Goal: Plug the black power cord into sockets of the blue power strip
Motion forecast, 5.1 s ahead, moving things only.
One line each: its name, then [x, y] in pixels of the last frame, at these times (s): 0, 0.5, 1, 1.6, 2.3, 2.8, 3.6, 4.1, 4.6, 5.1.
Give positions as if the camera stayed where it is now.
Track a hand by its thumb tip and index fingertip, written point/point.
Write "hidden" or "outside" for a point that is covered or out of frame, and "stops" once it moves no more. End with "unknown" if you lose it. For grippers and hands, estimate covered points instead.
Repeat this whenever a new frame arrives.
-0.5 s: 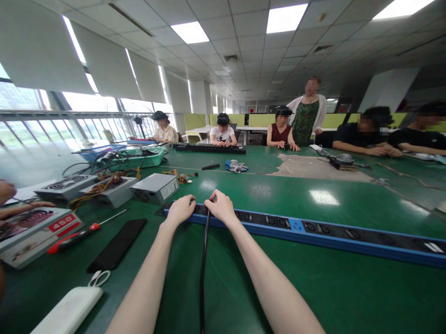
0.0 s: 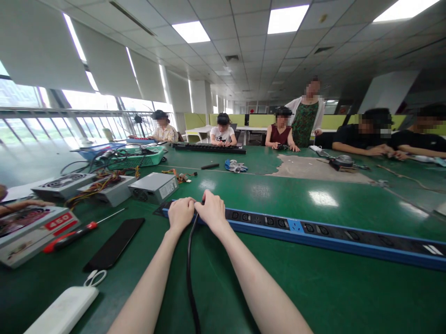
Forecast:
black power cord: [189, 260] [180, 261] [180, 258] [217, 254] [206, 249] [203, 242] [212, 243] stops
left hand: [192, 202]/[196, 204] [192, 202]/[196, 205] [192, 202]/[196, 205] [193, 202]/[197, 205] [222, 195]/[222, 199] [210, 190]/[212, 188] [197, 199]/[202, 198] stops
right hand: [199, 203]/[203, 201] [198, 205]/[204, 205] [197, 206]/[204, 204] [224, 195]/[227, 194] [230, 181]/[230, 186] [216, 196]/[216, 196] [213, 201]/[218, 201] [211, 202]/[221, 208] [213, 199]/[215, 205] [213, 200]/[217, 206]

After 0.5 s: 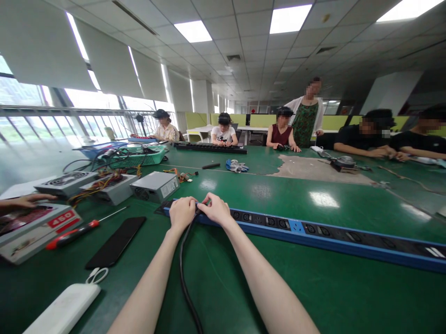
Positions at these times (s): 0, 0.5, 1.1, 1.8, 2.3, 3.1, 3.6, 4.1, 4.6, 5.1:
black power cord: [181, 260] [181, 256] [218, 253] [207, 248] [203, 241] [213, 242] stops
left hand: [193, 201]/[197, 204] [193, 201]/[197, 204] [194, 201]/[198, 204] [223, 195]/[223, 199] [211, 189]/[213, 187] [197, 198]/[202, 197] [197, 201]/[204, 198] [197, 201]/[204, 200] stops
right hand: [199, 204]/[204, 205] [198, 205]/[205, 203] [225, 194]/[228, 194] [231, 181]/[231, 186] [217, 195]/[217, 196] [214, 200]/[219, 200] [212, 201]/[222, 207] [214, 198]/[216, 204] [214, 199]/[218, 205] [217, 193]/[219, 200]

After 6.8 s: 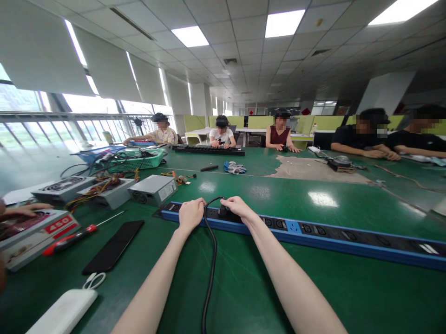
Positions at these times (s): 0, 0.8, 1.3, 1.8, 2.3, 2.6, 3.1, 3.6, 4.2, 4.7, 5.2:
black power cord: [215, 245] [229, 242] [298, 235] [279, 276] [277, 277] [272, 279] [270, 280] [265, 286] [265, 280] [265, 277] [275, 264]
left hand: [202, 203]/[206, 206] [241, 185]/[242, 190] [308, 259]/[305, 252] [268, 230]/[260, 251] [236, 211]/[237, 212] [237, 211]/[237, 214] [236, 212]/[238, 213] [238, 213]/[240, 214] stops
right hand: [220, 200]/[226, 208] [263, 193]/[259, 200] [276, 198]/[272, 199] [264, 214]/[264, 210] [264, 216]/[264, 212] [263, 216]/[263, 211] [261, 215]/[263, 213] [259, 218]/[258, 211] [260, 213]/[263, 210] [260, 215]/[261, 212] [276, 196]/[277, 196]

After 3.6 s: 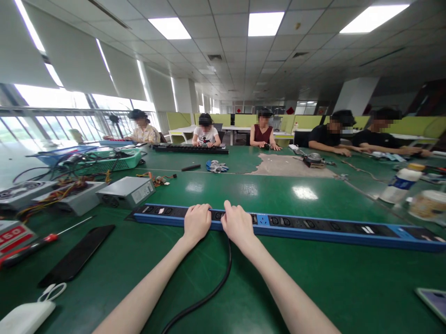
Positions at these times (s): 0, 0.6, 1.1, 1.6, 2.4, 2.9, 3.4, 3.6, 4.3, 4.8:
black power cord: [226, 276] [227, 270] [228, 267] [235, 255] [272, 276] [276, 273] [328, 283] [326, 284] [336, 270] [364, 286]
right hand: [227, 214]/[226, 207] [228, 210]/[231, 207] [228, 211]/[230, 208] [241, 193]/[242, 193] [264, 213]/[265, 212] [272, 207]/[273, 207] [307, 216]/[308, 217] [304, 217]/[304, 217] [324, 201]/[325, 202] [336, 212]/[333, 214]

